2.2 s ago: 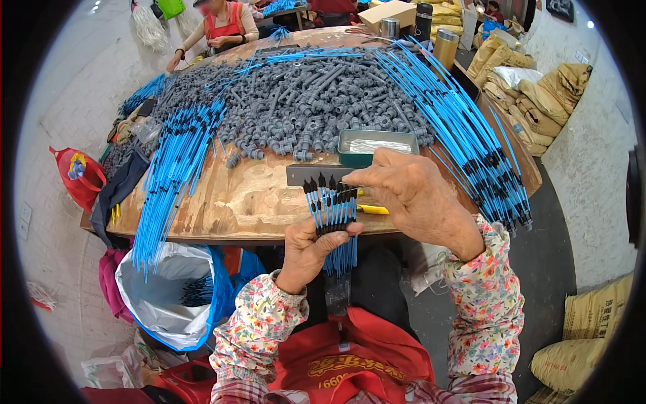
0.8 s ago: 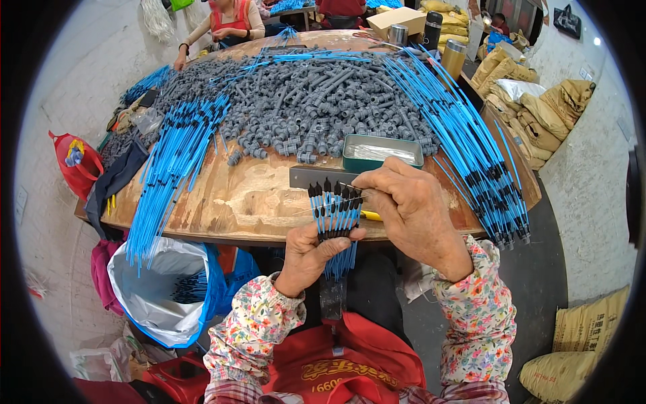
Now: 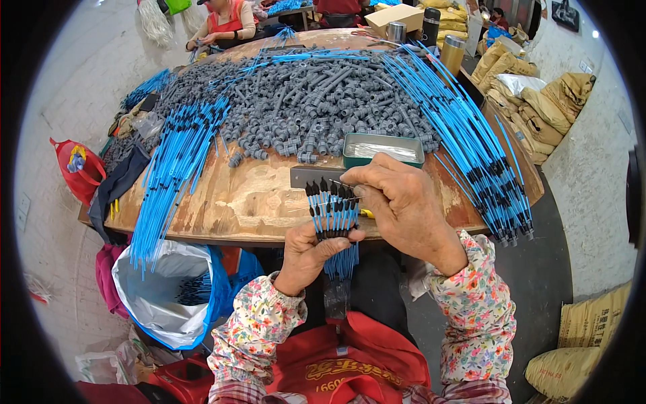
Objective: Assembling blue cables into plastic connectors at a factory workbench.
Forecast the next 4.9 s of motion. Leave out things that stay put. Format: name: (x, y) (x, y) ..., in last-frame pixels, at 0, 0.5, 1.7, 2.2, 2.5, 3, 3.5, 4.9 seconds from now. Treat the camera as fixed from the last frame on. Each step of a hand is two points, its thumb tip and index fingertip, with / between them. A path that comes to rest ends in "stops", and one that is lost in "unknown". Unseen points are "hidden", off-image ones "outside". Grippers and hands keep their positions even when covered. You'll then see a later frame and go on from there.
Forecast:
thin metal wire: (343, 184) (337, 182) (335, 179) (331, 178) (327, 178) (333, 183) (328, 185) (324, 180)
right hand: (366, 190)/(353, 178) (351, 188)/(344, 179) (345, 186)/(343, 175) (342, 187)/(336, 171) (335, 188)/(324, 171) (350, 188)/(339, 176) (344, 192)/(334, 179) (340, 182)/(332, 172)

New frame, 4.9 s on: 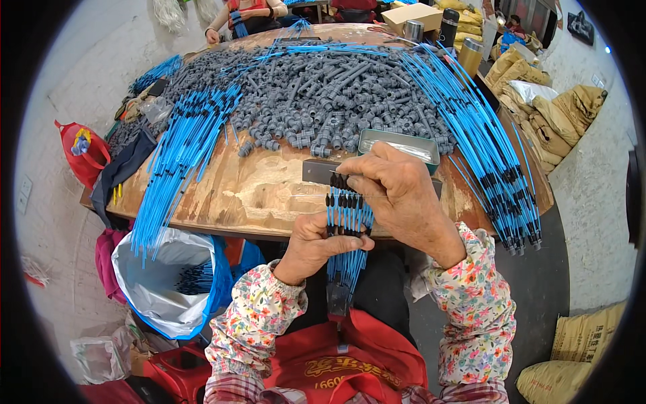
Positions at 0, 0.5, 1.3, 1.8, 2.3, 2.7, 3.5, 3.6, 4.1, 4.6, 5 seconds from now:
bundle of blue ribs with black connectors: (346, 228) (347, 228) (345, 227) (346, 231) (345, 189) (339, 213) (349, 224) (348, 223) (351, 223) (356, 230) (364, 223)
thin metal wire: (341, 175) (347, 175) (339, 173) (333, 173) hidden hidden (342, 179) (339, 179) (359, 175) (339, 182) (373, 177)
right hand: (357, 178)/(350, 167) (364, 181)/(357, 170) (357, 178)/(352, 169) (342, 196)/(322, 152) (382, 196)/(394, 165) (406, 246)/(415, 238) (379, 333)/(381, 319) (399, 303)/(399, 288) (396, 214)/(399, 189) (363, 209)/(362, 191) (371, 190)/(371, 174)

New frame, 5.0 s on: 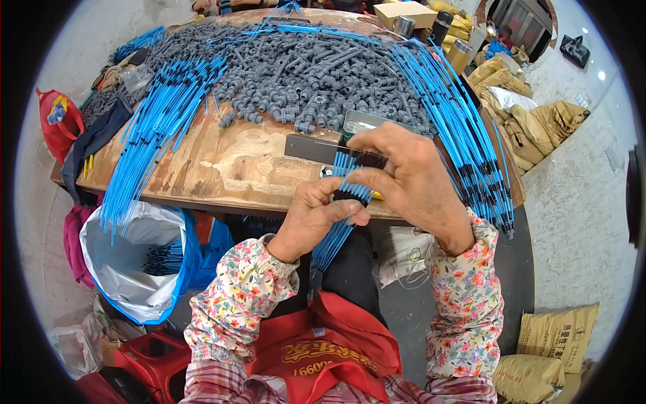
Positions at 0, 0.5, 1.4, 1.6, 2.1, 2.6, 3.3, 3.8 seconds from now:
bundle of blue ribs with black connectors: (350, 198) (351, 198) (352, 197) (347, 198) (343, 188) (339, 185) (352, 191) (377, 206)
thin metal wire: (365, 151) (373, 153) (356, 136) (351, 131) (338, 120) (341, 107) (373, 92) (422, 78)
left hand: (357, 206)/(363, 200) (358, 203)/(363, 196) (351, 215)/(350, 185) (326, 227)/(307, 189) (367, 160)/(373, 156) (366, 145)/(371, 151) (318, 119)/(365, 140) (326, 194)/(379, 224)
right hand: (362, 163)/(363, 148) (404, 170)/(409, 169) (352, 150)/(367, 146) (346, 155)/(360, 148) (341, 140)/(353, 128) (340, 206)/(362, 182) (335, 157)/(334, 148) (387, 123)/(377, 129)

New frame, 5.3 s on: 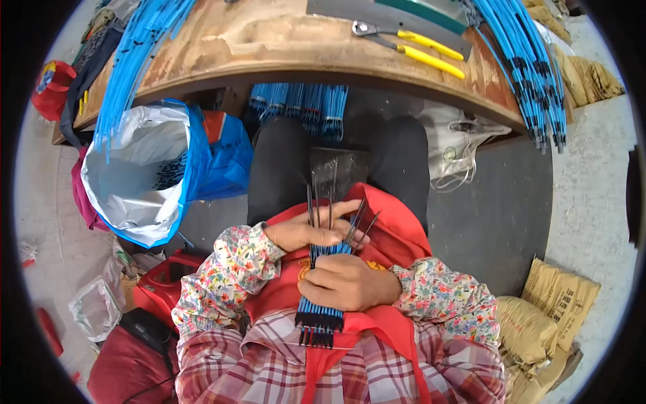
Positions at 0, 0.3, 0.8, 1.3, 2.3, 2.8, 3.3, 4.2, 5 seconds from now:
thin metal wire: (321, 346) (321, 356) (329, 357) (325, 349) hidden hidden (323, 348) stops
thin metal wire: hidden hidden hidden hidden hidden (405, 11) (389, 58) (341, 190) (341, 191)
left hand: (337, 234)/(364, 208) (331, 246)/(354, 218) (340, 249)/(365, 228) (327, 220)/(341, 210) (336, 225)/(338, 215) (334, 225)/(336, 214) (337, 224)/(341, 214) (334, 226)/(339, 214) (338, 229)/(341, 223)
right hand: (317, 294)/(305, 282) (352, 281)/(337, 253) (336, 188)/(324, 187) (317, 201)/(314, 192) (410, 0)/outside (417, 10)/(415, 10) (380, 87)/(379, 84) (359, 197)/(350, 187) (364, 196)/(355, 188)

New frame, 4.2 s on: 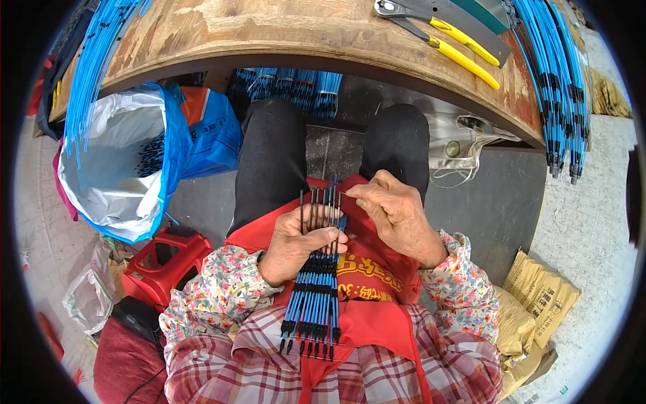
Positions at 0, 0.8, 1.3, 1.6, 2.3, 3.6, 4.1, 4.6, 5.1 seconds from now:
thin metal wire: (344, 193) (344, 194) (342, 193) (339, 190) (333, 191) (324, 195) (316, 198) stops
left hand: (333, 230)/(338, 215) (337, 235)/(340, 227) (338, 235)/(341, 229) (336, 234)/(340, 229) (334, 232)/(339, 228) (328, 231)/(339, 223) (312, 219)/(340, 224) (309, 219)/(341, 228) (320, 222)/(343, 229)
right hand: (363, 203)/(354, 191) (369, 203)/(360, 194) (368, 200)/(356, 190) (362, 198)/(351, 189) (355, 197)/(343, 190) (344, 202)/(332, 193) (340, 200)/(326, 193) (337, 196)/(322, 192) (336, 193)/(324, 191)

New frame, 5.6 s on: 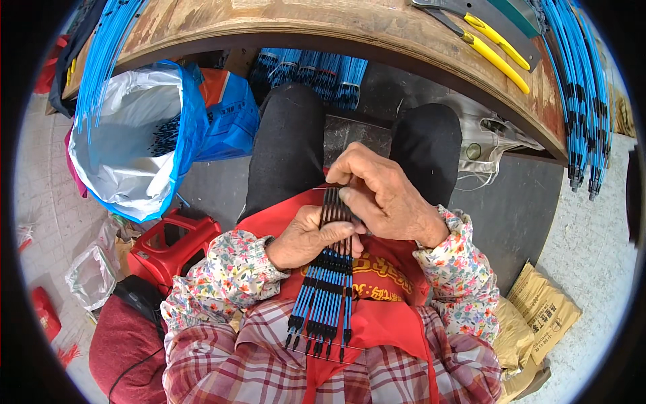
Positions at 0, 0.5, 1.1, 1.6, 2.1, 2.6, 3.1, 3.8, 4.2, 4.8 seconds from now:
bundle of blue ribs with black connectors: (328, 274) (330, 274) (335, 276) (355, 238) (410, 173) (398, 148) (416, 153) (419, 148) stops
thin metal wire: (323, 358) (323, 356) (330, 357) (368, 295) (438, 117) (421, 90) (434, 84) (430, 76) stops
left hand: (346, 219)/(363, 229) (350, 226)/(360, 222) (330, 327)/(368, 314) (360, 269)/(383, 249) (444, 189)/(449, 168) (437, 149)/(440, 111) (447, 142)/(442, 132) (454, 138)/(451, 122) (447, 122)/(453, 118) (449, 125)/(454, 120)
right hand: (346, 193)/(338, 178) (327, 198)/(328, 179) (330, 220)/(337, 218) (388, 178)/(375, 167) (440, 154)/(446, 129) (437, 141)/(444, 115) (450, 104)/(460, 67) (463, 90)/(464, 82) (462, 88)/(469, 89) (459, 89)/(470, 90)

